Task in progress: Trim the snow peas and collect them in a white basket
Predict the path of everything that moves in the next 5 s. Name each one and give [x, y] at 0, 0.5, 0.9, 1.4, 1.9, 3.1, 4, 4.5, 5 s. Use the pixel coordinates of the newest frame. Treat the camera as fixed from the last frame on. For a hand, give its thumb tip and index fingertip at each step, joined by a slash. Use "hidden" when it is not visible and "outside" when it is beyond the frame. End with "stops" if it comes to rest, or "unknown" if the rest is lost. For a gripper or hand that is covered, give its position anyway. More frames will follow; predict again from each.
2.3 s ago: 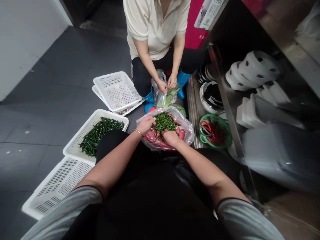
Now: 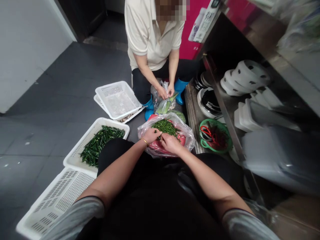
handful of green chili peppers: [154, 136] [152, 131] [149, 130] [145, 129] [147, 130] hidden [152, 132] [158, 130] [151, 132]
left hand: [161, 132]/[157, 137] [160, 129]/[158, 132] [161, 133]/[159, 135] [150, 122]/[150, 122] [156, 127]/[154, 129] unknown
right hand: [161, 140]/[160, 140] [159, 136]/[161, 139] [159, 134]/[157, 138] [168, 145]/[168, 146] [162, 134]/[162, 134] [157, 139]/[160, 141] [177, 138]/[178, 138] [166, 138]/[167, 141] [172, 145]/[170, 142]

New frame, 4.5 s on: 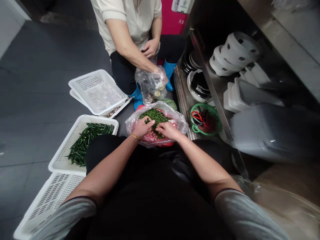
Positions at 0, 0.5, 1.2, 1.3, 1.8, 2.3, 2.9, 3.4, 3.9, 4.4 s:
handful of green chili peppers: [146, 123] [139, 125] [143, 122] [145, 125] [142, 131] [140, 126] [142, 127] [145, 123] [143, 124] [142, 124]
left hand: [157, 121]/[150, 123] [144, 116]/[143, 119] [152, 124]/[149, 124] [156, 128]/[149, 130] [152, 126]/[152, 130] [145, 122]/[148, 122] [147, 122]/[146, 124] [156, 122]/[151, 125] [147, 117]/[145, 120] [148, 117]/[148, 120]
right hand: [156, 130]/[157, 132] [164, 135]/[162, 133] [156, 124]/[157, 127] [154, 123]/[156, 127] [157, 122]/[157, 121] [171, 136]/[169, 134] [166, 132]/[163, 131] [156, 126]/[155, 125] [162, 128]/[160, 123] [161, 125]/[162, 125]

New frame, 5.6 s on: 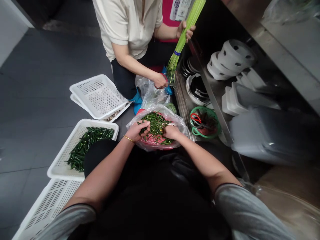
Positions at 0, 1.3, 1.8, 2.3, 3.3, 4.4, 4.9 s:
handful of green chili peppers: [143, 129] [144, 132] [141, 128] [137, 125] [137, 125] [145, 127] [146, 130]
right hand: [163, 135]/[165, 134] [161, 125]/[164, 131] [166, 131]/[166, 131] [157, 136]/[153, 130] [156, 127]/[158, 125] [156, 130]/[158, 131] [160, 132]/[159, 132]

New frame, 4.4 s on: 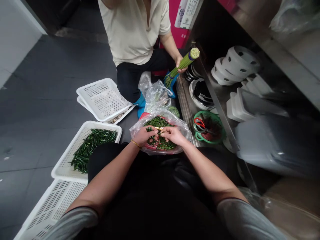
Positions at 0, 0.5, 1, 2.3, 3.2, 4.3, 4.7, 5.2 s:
handful of green chili peppers: [150, 131] [150, 134] [145, 133] [145, 131] [155, 135] [86, 147] hidden hidden
left hand: [160, 133]/[157, 133] [160, 133]/[158, 134] [150, 126]/[149, 128] [153, 125]/[149, 129] [163, 140]/[158, 142] [86, 128]/[86, 128] [159, 124]/[158, 128] [159, 126]/[155, 129]
right hand: [160, 135]/[161, 135] [164, 137]/[163, 137] [162, 132]/[161, 131] [170, 134]/[170, 134] [157, 134]/[163, 135] [165, 129]/[166, 130] [162, 126]/[164, 131] [163, 130]/[165, 130]

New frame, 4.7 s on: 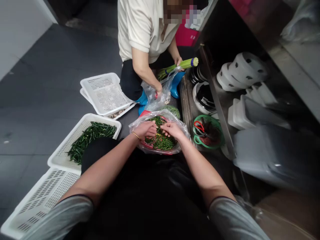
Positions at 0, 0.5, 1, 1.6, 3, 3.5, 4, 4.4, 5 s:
handful of green chili peppers: hidden hidden hidden hidden [145, 123] [143, 121] [150, 118] [140, 119] [150, 123]
left hand: [158, 123]/[157, 127] [158, 125]/[154, 128] [159, 127]/[154, 130] [151, 116]/[149, 114] [151, 118]/[150, 122] [150, 117]/[151, 118] [158, 121]/[154, 123] [142, 113]/[144, 117] [158, 126]/[154, 127]
right hand: [161, 125]/[163, 130] [162, 129]/[164, 130] [156, 135]/[158, 138] [163, 125]/[163, 120] [155, 132]/[152, 124] [165, 128]/[163, 126] [156, 127]/[159, 130] [164, 138]/[161, 136] [164, 130]/[163, 129]

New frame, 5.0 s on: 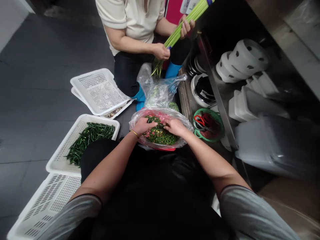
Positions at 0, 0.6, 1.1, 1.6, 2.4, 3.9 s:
left hand: [159, 124]/[154, 125] [157, 120]/[152, 124] [151, 116]/[150, 117] [163, 125]/[159, 127] [153, 119]/[155, 124] [160, 125]/[157, 125]
right hand: [164, 127]/[163, 126] [155, 129]/[157, 134] [169, 132]/[167, 131] [162, 117]/[164, 119] [168, 142]/[165, 135] [160, 128]/[160, 134]

